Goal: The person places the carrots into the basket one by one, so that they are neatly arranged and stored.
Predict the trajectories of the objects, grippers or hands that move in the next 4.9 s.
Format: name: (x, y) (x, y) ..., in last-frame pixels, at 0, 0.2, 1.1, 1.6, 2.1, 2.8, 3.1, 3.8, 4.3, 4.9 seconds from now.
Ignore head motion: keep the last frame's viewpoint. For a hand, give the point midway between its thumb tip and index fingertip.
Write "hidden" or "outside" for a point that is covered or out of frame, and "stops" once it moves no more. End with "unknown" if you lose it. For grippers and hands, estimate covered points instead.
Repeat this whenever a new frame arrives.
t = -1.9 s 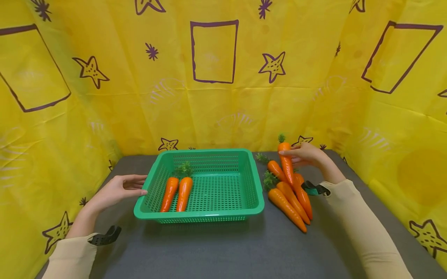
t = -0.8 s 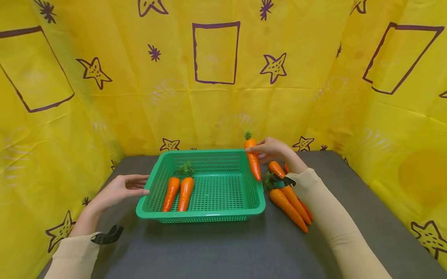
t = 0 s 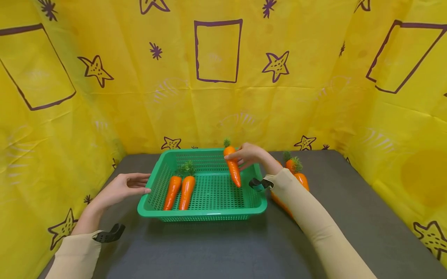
orange toy carrot with green leaves: (233, 165) (227, 168) (211, 184) (207, 187) (199, 191) stops
right hand: (227, 159) (220, 163) (205, 175) (201, 178) (202, 179) (199, 183) (204, 177) (210, 170) (231, 159) (257, 155)

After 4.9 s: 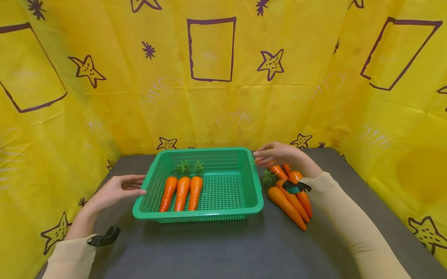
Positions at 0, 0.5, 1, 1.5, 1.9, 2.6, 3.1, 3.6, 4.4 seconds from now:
orange toy carrot with green leaves: (302, 195) (302, 195) (302, 195) (302, 195) (302, 195) (299, 192) (300, 192) (301, 192) (305, 183)
right hand: (253, 155) (273, 157) (294, 163) (306, 174) (305, 183) (301, 190) (301, 191) (301, 190) (305, 180)

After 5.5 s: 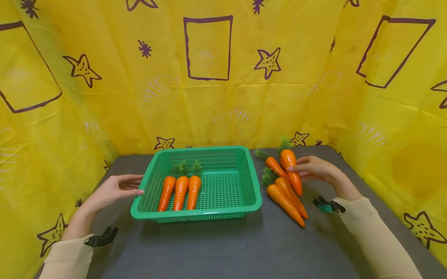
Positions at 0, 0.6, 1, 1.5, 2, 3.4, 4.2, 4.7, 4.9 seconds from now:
orange toy carrot with green leaves: (291, 170) (280, 163) (269, 162) (256, 162) (242, 163) (214, 180) (207, 188) stops
right hand: (292, 166) (277, 161) (267, 159) (254, 158) (237, 163) (208, 182) (208, 178) (206, 178) (205, 181)

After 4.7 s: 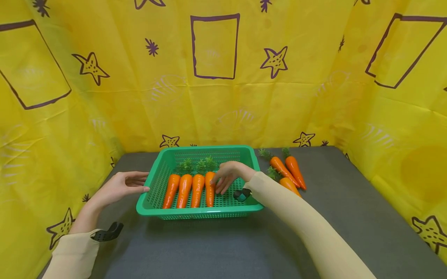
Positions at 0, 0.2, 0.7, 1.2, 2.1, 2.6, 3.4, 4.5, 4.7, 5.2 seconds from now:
right hand: (211, 177) (209, 180) (211, 179) (215, 175) (244, 155) (263, 150) (283, 152) (296, 165) stops

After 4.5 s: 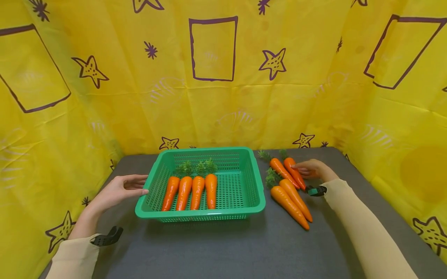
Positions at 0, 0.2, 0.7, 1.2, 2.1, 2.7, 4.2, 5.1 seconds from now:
orange toy carrot with green leaves: (294, 172) (294, 172) (293, 171) (293, 171) (295, 168) (291, 167) (265, 162) (242, 163)
right hand: (296, 166) (296, 166) (294, 169) (295, 168) (293, 164) (289, 161) (261, 157) (237, 160)

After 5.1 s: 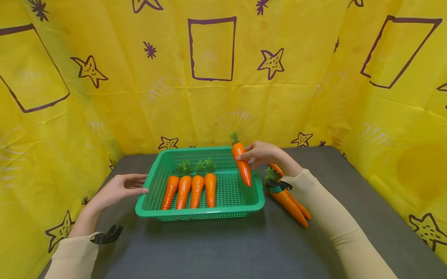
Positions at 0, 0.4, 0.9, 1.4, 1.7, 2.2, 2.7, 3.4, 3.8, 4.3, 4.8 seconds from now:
orange toy carrot with green leaves: (242, 162) (233, 165) (225, 170) (222, 178) (223, 182) (221, 186) stops
right hand: (236, 159) (228, 162) (220, 168) (217, 175) (217, 179) (221, 180) (225, 183) (225, 183) (226, 175) (232, 166) (248, 156)

